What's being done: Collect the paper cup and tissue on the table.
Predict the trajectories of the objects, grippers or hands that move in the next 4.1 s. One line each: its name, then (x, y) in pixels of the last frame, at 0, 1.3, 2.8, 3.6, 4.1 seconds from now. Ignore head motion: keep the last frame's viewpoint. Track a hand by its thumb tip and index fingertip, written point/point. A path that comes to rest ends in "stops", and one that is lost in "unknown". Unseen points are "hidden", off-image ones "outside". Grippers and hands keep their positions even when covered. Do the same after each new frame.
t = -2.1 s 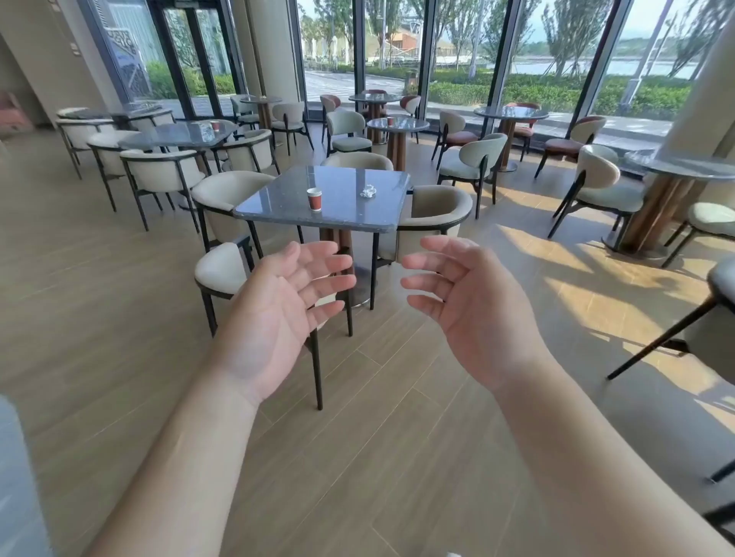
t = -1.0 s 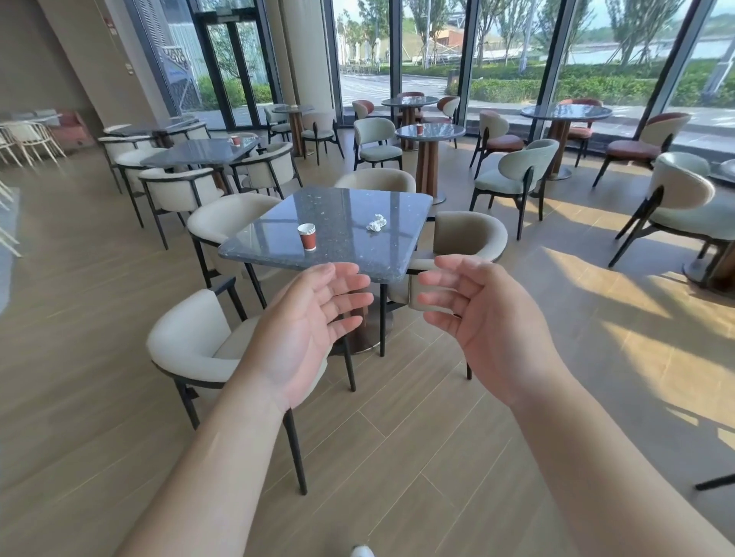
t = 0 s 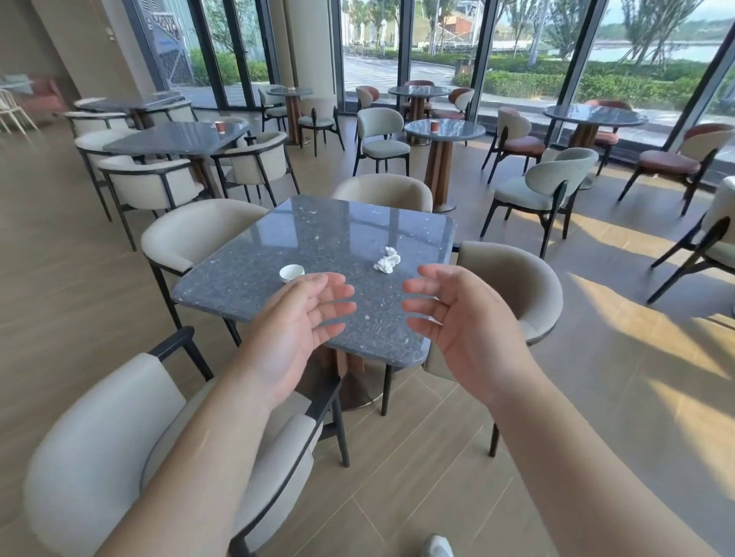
stack of red paper cups: (292, 276) (292, 276) (324, 247) (364, 229) (370, 225)
left hand: (325, 279)/(342, 278) (280, 229)/(285, 229) (328, 240)/(316, 241) (367, 221)/(355, 223) (374, 218)/(362, 220)
right hand: (437, 280)/(417, 271) (340, 189)/(333, 192) (350, 213)/(345, 213) (398, 214)/(393, 213) (390, 249)/(391, 245)

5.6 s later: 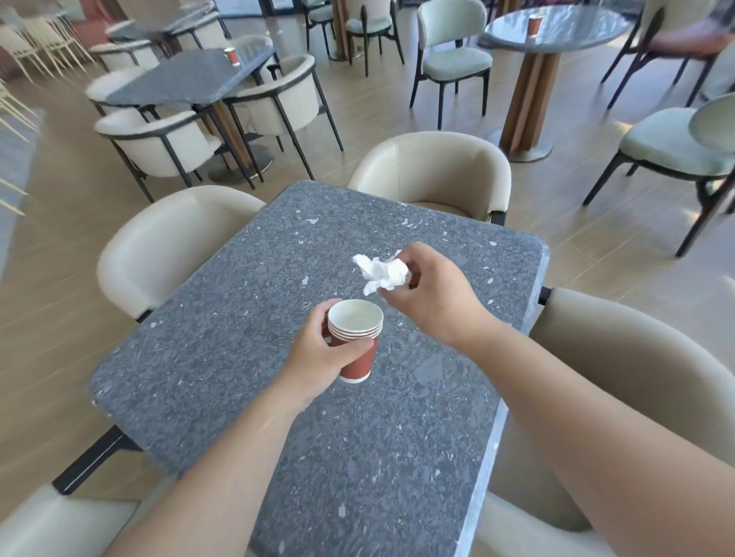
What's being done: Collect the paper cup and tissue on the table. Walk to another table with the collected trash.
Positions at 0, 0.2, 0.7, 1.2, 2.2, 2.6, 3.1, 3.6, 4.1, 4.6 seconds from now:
stack of red paper cups: (355, 339) (352, 356) (291, 418) (263, 459) outside hidden hidden outside outside outside
crumpled white tissue: (381, 273) (354, 304) (297, 383) (259, 421) hidden hidden hidden hidden outside outside
left hand: (372, 345)/(350, 303) (374, 369)/(352, 316) (322, 446)/(306, 369) (262, 483)/(277, 398) unknown
right hand: (383, 286)/(397, 279) (354, 328)/(368, 325) (310, 405)/(308, 393) (292, 417)/(288, 421) unknown

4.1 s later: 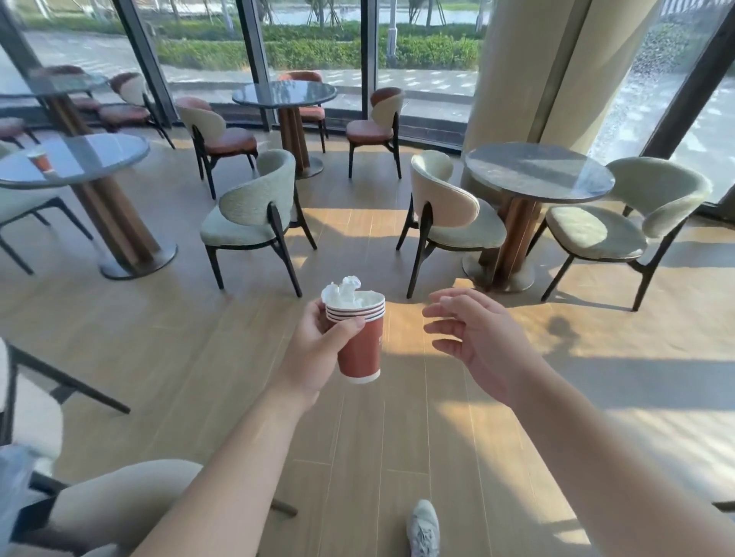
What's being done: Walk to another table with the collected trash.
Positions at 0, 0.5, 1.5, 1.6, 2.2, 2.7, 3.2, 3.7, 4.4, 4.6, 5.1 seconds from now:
stack of red paper cups: (357, 335) (312, 219) (134, 160) (112, 153) (61, 142) (69, 113) (35, 104) outside outside outside outside
crumpled white tissue: (348, 295) (304, 194) (114, 140) (93, 132) (40, 124) (49, 99) (16, 90) outside outside outside outside
left hand: (365, 325)/(352, 300) (318, 212)/(317, 202) (130, 146)/(132, 149) (109, 138)/(111, 140) (58, 129)/(52, 129) (66, 104)/(56, 102) (32, 95)/(24, 94) outside outside outside outside
right hand: (443, 300)/(429, 299) (354, 194)/(346, 191) (170, 148)/(161, 147) (150, 139)/(140, 136) (94, 123)/(87, 125) (96, 100)/(88, 101) (64, 99)/(57, 100) (18, 106)/(12, 106) (5, 117)/outside (13, 122)/(7, 121) (31, 146)/(35, 142)

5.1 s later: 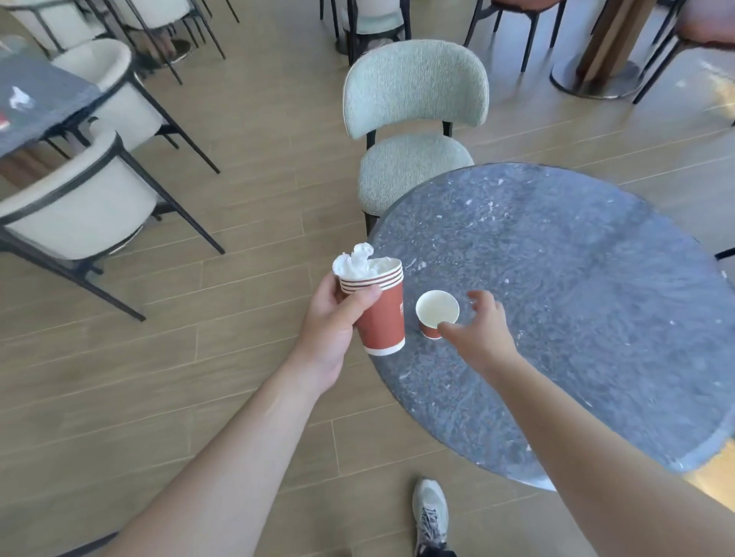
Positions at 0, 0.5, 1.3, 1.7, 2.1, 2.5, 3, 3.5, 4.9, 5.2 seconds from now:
stack of red paper cups: (376, 304) (350, 271) (94, 214) outside outside outside outside outside outside outside
crumpled white tissue: (361, 263) (336, 232) (69, 179) outside outside outside outside outside outside outside
single red paper cup: (436, 314) (425, 308) (166, 194) (65, 167) (22, 168) (23, 85) (13, 56) outside (31, 5) (22, 1)
left hand: (378, 293)/(373, 266) (353, 255)/(347, 238) (75, 199)/(102, 186) outside outside outside outside outside outside outside
right hand: (438, 325)/(464, 293) (417, 323)/(436, 291) (142, 199)/(165, 169) (38, 167)/(59, 129) outside/(4, 131) outside outside outside outside outside

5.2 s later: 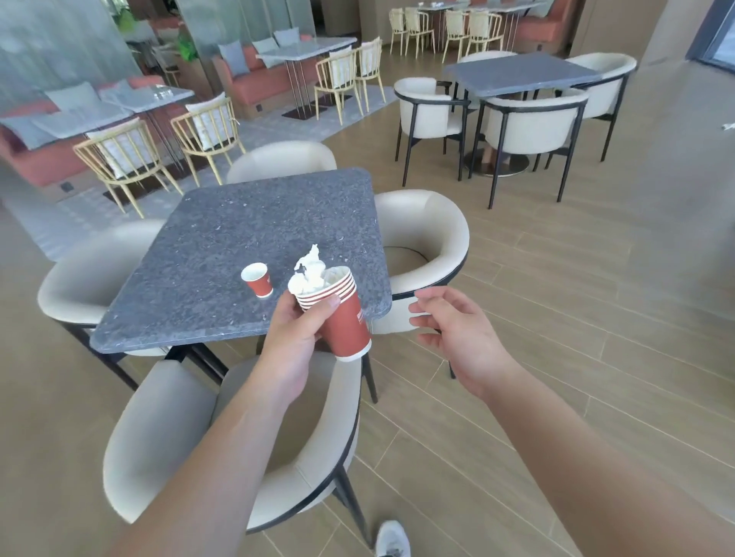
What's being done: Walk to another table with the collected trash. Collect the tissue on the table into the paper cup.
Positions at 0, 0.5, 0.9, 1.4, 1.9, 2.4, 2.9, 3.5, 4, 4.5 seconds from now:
stack of red paper cups: (336, 311) (307, 247) (272, 223) (237, 225) (238, 252) (248, 272) (257, 237) (259, 238) (266, 225) (273, 214)
crumpled white tissue: (311, 277) (289, 231) (254, 211) (220, 220) (229, 251) (242, 271) (250, 235) (252, 235) (262, 224) hidden
single red paper cup: (346, 333) (317, 260) (282, 233) (249, 231) (251, 256) hidden hidden hidden hidden hidden
single red paper cup: (257, 280) (257, 280) (257, 280) (257, 280) (257, 280) (261, 285) (271, 250) (271, 252) hidden hidden
crumpled white tissue: (308, 256) (308, 256) (308, 256) (308, 256) (308, 256) (308, 256) (307, 260) (313, 272) (263, 208) (274, 218)
left hand: (338, 300)/(331, 278) (307, 239)/(301, 234) (275, 218)/(262, 216) (241, 218)/(220, 226) (247, 247)/(221, 256) (259, 269)/(233, 273) (267, 232)/(245, 239) (269, 230)/(244, 242) (280, 230)/(257, 219) (292, 220)/(275, 204)
right hand: (417, 300)/(413, 298) (363, 238)/(358, 237) (322, 215)/(317, 213) (297, 222)/(293, 222) (303, 229)/(300, 235) (308, 245)/(304, 247) (311, 250)/(310, 248) (318, 257)/(316, 261) (271, 200)/(268, 199) (278, 217)/(285, 216)

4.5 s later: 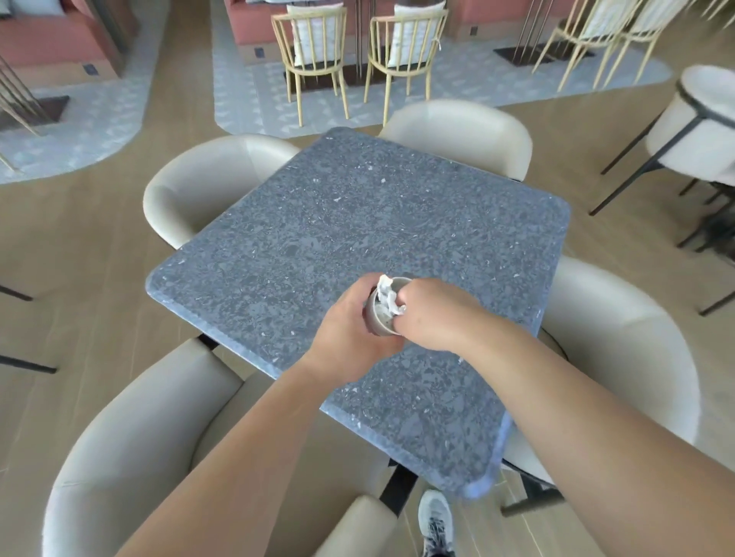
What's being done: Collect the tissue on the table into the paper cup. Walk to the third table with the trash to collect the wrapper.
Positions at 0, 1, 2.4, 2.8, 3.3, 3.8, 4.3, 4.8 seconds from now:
stack of red paper cups: (386, 310) (627, 377) hidden hidden hidden hidden hidden hidden
crumpled white tissue: (388, 297) (630, 321) hidden hidden hidden hidden hidden hidden
left hand: (410, 342)/(399, 292) (654, 400)/(627, 324) unknown
right hand: (393, 312)/(404, 317) outside unknown

